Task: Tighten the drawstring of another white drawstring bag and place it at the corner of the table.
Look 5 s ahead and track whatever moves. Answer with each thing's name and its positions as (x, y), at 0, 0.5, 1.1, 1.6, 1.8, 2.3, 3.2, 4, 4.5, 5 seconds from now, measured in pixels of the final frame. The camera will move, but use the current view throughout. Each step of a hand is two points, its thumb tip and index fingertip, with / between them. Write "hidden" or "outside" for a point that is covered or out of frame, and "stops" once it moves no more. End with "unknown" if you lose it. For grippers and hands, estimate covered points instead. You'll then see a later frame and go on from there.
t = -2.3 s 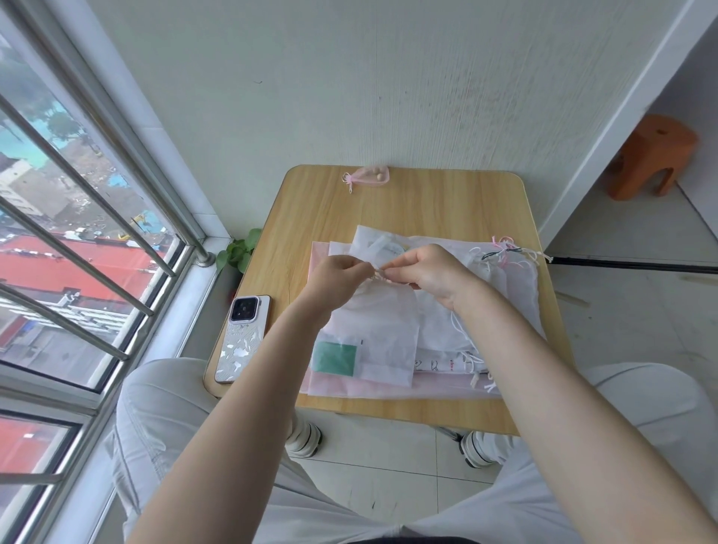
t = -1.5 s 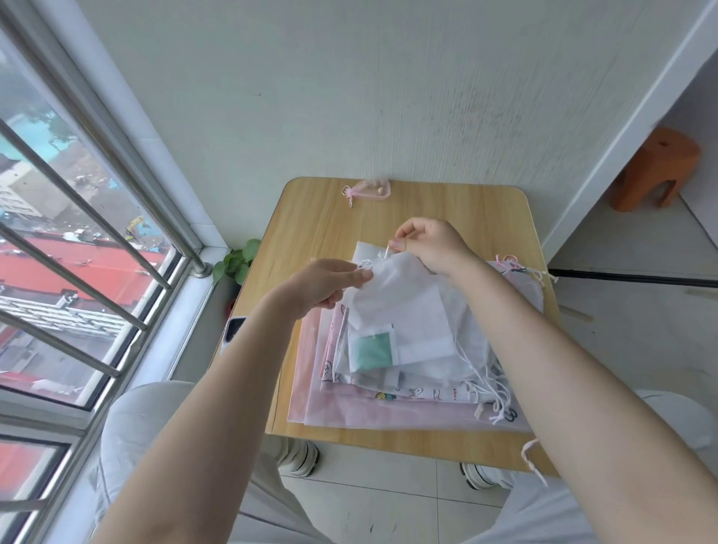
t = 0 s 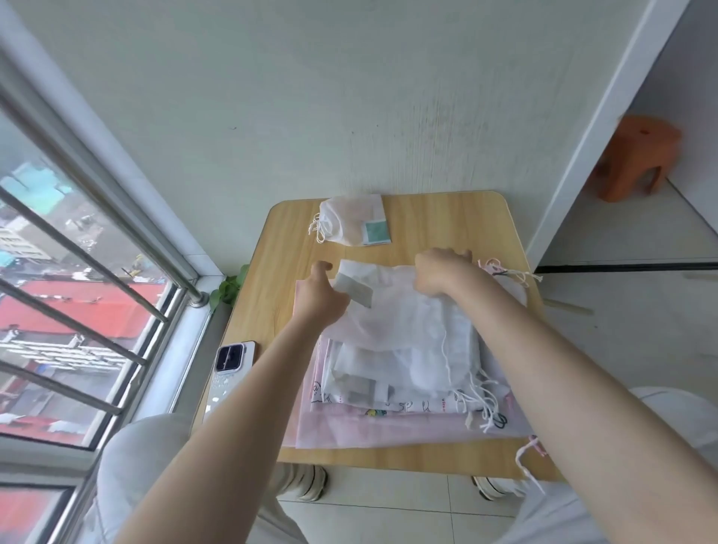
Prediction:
white drawstring bag with yellow-blue packet: (398, 307) (377, 333) (386, 377) (351, 381) (354, 382) (368, 377) (372, 391) (372, 396) (355, 398) (357, 407)
left hand: (339, 293)/(330, 264) (326, 337)/(308, 312) (334, 292)/(342, 314) (276, 308)/(284, 312) (285, 310)/(290, 311) (288, 331)/(283, 334) (289, 296)/(297, 296) (345, 334)/(319, 341) (344, 312)/(353, 315) (348, 320)/(362, 328)
right hand: (430, 277)/(424, 275) (399, 302)/(413, 284) (357, 309)/(349, 311) (361, 302)/(389, 316) (368, 288)/(377, 302) (404, 278)/(402, 281) (383, 269)/(385, 283) (354, 332)/(368, 339) (355, 307)/(367, 321) (350, 276)/(345, 286)

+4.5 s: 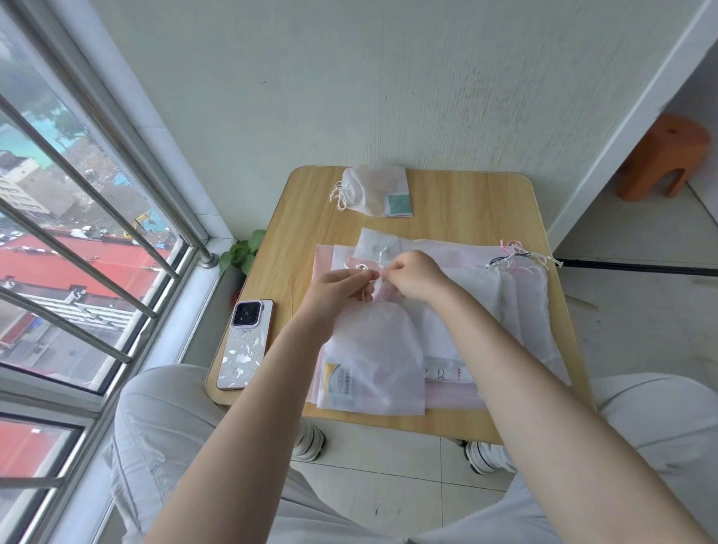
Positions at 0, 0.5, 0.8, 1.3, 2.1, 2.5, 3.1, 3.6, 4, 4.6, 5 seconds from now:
white drawstring bag with yellow-blue packet: (374, 359) (377, 367) (384, 365) (383, 358) (388, 351) (391, 355) (389, 357) (388, 359) (385, 361) (381, 357) (389, 357)
left hand: (369, 275)/(378, 279) (373, 284)/(386, 292) (387, 279)/(393, 300) (370, 276)/(374, 288) (365, 288)/(361, 279) (367, 283)/(356, 289) (361, 278)/(370, 283) (348, 264)/(370, 279) (343, 268)/(364, 283) (313, 274)/(322, 289) (312, 276)/(282, 258)
right hand: (379, 273)/(390, 288) (379, 240)/(373, 249) (373, 245)/(370, 256) (376, 287)/(380, 293) (380, 275)/(370, 274) (368, 270)/(364, 269) (383, 280)/(365, 276) (376, 269)/(359, 253) (392, 261)/(379, 247) (382, 295)/(393, 301) (377, 298)/(376, 305)

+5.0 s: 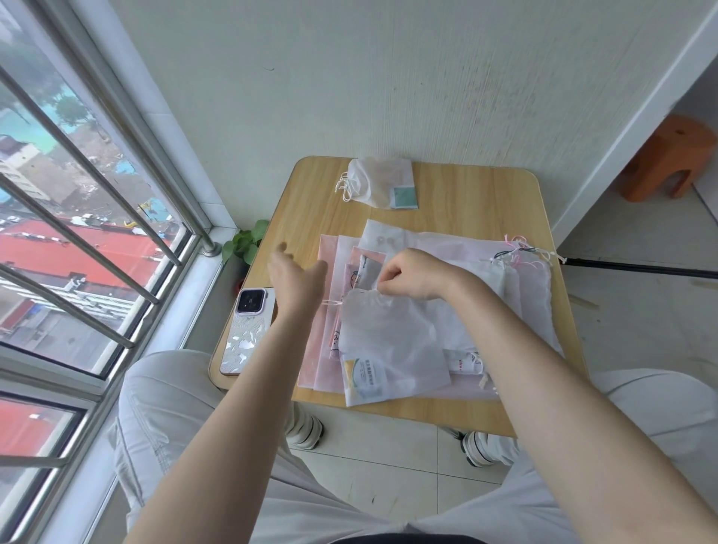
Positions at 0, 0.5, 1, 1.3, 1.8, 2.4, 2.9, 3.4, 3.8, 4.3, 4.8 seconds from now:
left hand: (317, 264)/(287, 246) (355, 272)/(339, 291) (364, 280)/(381, 276) (364, 277)/(375, 286) (374, 276)/(382, 289) (363, 275)/(371, 282) (373, 272)/(363, 276) (375, 277)/(373, 272) (375, 274)/(364, 264) (373, 272)/(377, 272) (374, 269)/(369, 276)
right hand: (382, 288)/(381, 295) (383, 284)/(383, 292) (380, 284)/(391, 296) (379, 281)/(397, 291) (381, 257)/(374, 240) (384, 274)/(384, 276) (375, 287)/(382, 276) (380, 276)/(375, 280) (378, 271)/(369, 275) (384, 273)/(371, 274) (382, 277)/(378, 276)

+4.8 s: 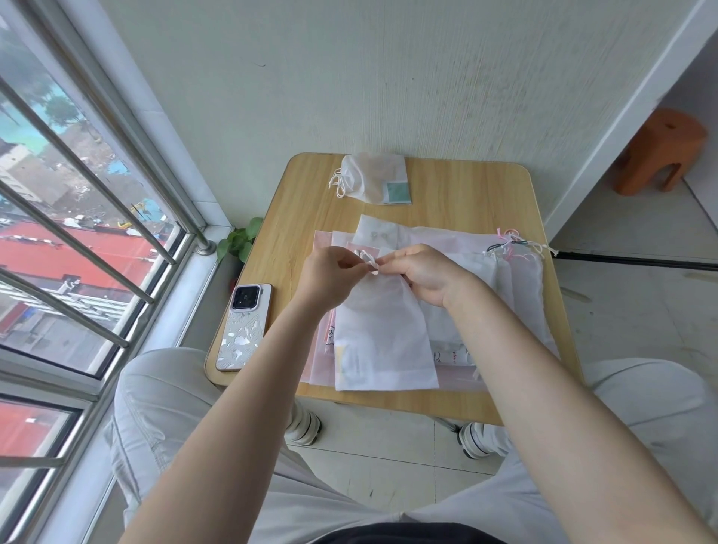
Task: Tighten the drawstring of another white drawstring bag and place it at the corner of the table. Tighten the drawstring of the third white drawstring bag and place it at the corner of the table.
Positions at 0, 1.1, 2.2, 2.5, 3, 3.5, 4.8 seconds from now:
white drawstring bag with yellow-blue packet: (384, 333) (410, 283) (389, 177) stops
white drawstring bag with pink item: (444, 322) hidden (427, 299) (424, 296) (393, 306) (377, 322) (389, 348)
left hand: (368, 264)/(363, 271) (370, 235)/(362, 237) (392, 261)/(396, 245) (402, 247)/(401, 251) (364, 259)/(359, 285) (298, 248)/(308, 250) (299, 264)/(311, 283)
right hand: (376, 271)/(372, 270) (382, 203)/(382, 204) (443, 245)/(433, 243) (407, 241)/(405, 239) (390, 253)/(391, 255) (363, 267)/(387, 266) (443, 229)/(452, 239)

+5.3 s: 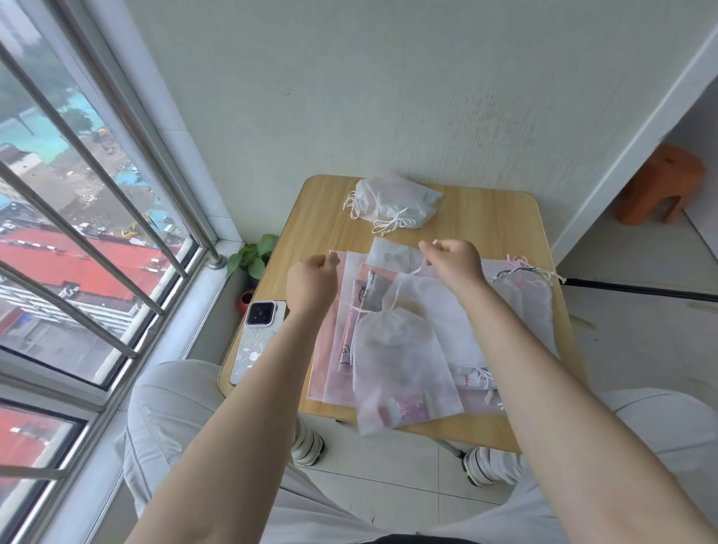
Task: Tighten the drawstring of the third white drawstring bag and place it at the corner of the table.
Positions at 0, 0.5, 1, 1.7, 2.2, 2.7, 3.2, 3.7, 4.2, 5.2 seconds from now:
white drawstring bag with pink item: (402, 369) (401, 368) (398, 365) (401, 362) (401, 366) (401, 364) (400, 362) (398, 360) (399, 359) (395, 351)
left hand: (328, 253)/(337, 264) (369, 297)/(356, 325) (374, 282)/(382, 286) (380, 280)/(386, 285) (388, 297)/(389, 293) (380, 300)/(387, 290) (378, 288)/(379, 283) (381, 289)/(385, 283) (382, 284)/(386, 288) (362, 287)/(366, 298)
right hand: (423, 243)/(431, 265) (384, 294)/(374, 288) (392, 288)/(396, 300) (388, 279)/(401, 297) (387, 313)/(390, 316) (405, 286)/(393, 292) (389, 294)/(383, 283) (390, 295)/(385, 278) (383, 288)/(389, 289) (424, 269)/(412, 269)

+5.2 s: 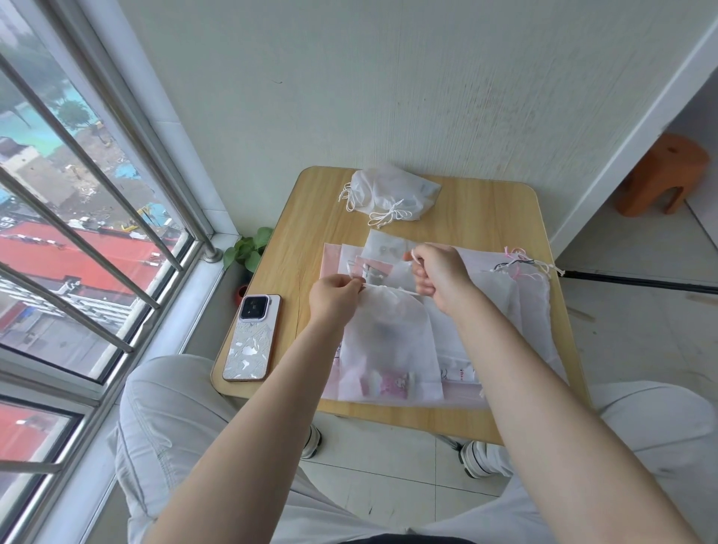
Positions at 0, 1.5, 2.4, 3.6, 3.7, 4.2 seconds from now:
white drawstring bag with pink item: (389, 345) (393, 356) (389, 356) (400, 358) (403, 357) (406, 359)
left hand: (356, 281)/(360, 292) (381, 283)/(390, 291) (376, 282)/(380, 296) (378, 286)/(371, 297) (384, 284)/(377, 287) (381, 291)/(382, 288)
right hand: (419, 262)/(407, 262) (383, 305)/(389, 303) (374, 265)/(390, 284) (396, 298)/(395, 297) (388, 298)/(392, 286) (391, 297)/(396, 285)

